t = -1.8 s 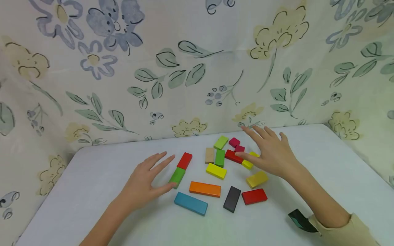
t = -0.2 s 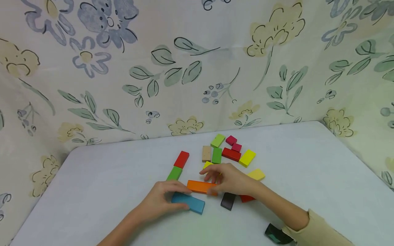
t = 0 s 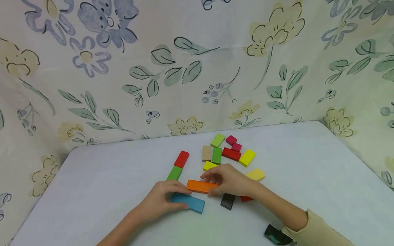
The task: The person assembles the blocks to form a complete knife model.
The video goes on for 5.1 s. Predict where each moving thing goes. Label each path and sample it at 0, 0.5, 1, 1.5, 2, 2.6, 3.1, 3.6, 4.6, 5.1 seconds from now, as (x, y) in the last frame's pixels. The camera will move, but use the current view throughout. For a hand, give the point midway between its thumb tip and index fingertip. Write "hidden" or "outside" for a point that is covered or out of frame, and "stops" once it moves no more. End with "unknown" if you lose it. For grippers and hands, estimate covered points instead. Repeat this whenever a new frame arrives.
long blue block: (188, 203) (180, 198) (173, 188) stops
bright yellow block: (212, 167) (214, 166) (214, 166) (215, 165) (214, 164) (214, 164) (215, 165) (220, 167) (229, 174) (230, 177)
left hand: (191, 202) (182, 199) (175, 190) (177, 186) stops
right hand: (204, 188) (208, 187) (209, 186) (208, 184) (208, 183) (213, 169) (217, 166) (223, 168) (229, 175) (229, 179)

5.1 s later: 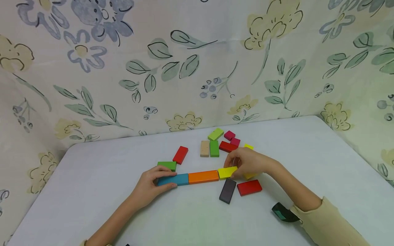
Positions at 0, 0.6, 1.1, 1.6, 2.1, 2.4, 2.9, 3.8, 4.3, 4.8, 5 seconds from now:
red block: (249, 188) (249, 188) (249, 188) (249, 188) (249, 188) (250, 183) (249, 172) stops
pale yellow block: (251, 175) (251, 175) (251, 175) (251, 175) (251, 175) (249, 169) (251, 158) stops
right hand: (228, 174) (228, 175) (229, 171) (244, 180) (248, 189) (249, 184) (248, 173) stops

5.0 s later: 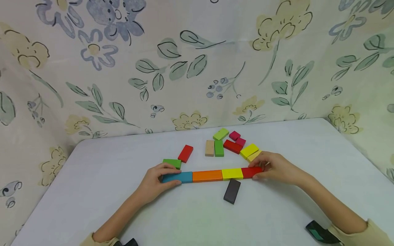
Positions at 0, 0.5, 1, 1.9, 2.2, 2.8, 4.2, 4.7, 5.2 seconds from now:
dark brown block: (232, 191) (232, 191) (232, 191) (234, 193) (241, 187) (262, 173) (272, 171) stops
right hand: (250, 174) (250, 170) (234, 184) (232, 196) (239, 189) (260, 175) (271, 172) stops

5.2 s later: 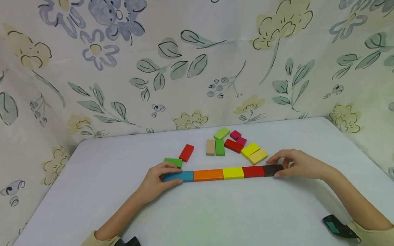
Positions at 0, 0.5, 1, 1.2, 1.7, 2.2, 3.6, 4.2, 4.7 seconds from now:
pale yellow block: (258, 156) (258, 156) (259, 158) (259, 158) (259, 156) (246, 155) (214, 190) (214, 191) (214, 185)
right hand: (272, 170) (264, 157) (259, 159) (259, 159) (259, 157) (247, 158) (213, 193) (212, 193) (213, 187)

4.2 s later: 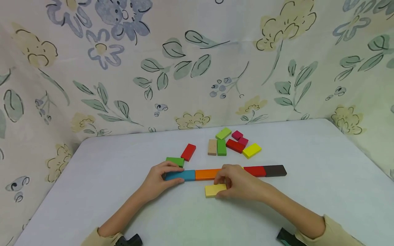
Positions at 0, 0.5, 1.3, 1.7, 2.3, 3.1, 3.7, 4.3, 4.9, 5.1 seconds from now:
red block: (235, 146) (235, 146) (235, 146) (235, 146) (235, 146) (235, 145) (235, 144) (235, 146) (229, 161) (226, 168)
right hand: (214, 193) (215, 187) (215, 185) (222, 171) (230, 148) (232, 145) (232, 144) (232, 146) (225, 161) (222, 169)

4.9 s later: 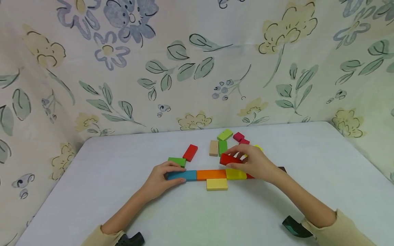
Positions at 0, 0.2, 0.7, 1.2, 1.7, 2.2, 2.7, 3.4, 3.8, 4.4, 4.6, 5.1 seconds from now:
red block: (231, 161) (227, 169) (222, 183) (220, 191) (219, 194) stops
right hand: (227, 162) (223, 169) (216, 184) (213, 193) (212, 197) (212, 198) (212, 198) (218, 183) (227, 171) (244, 155) (248, 153) (251, 153)

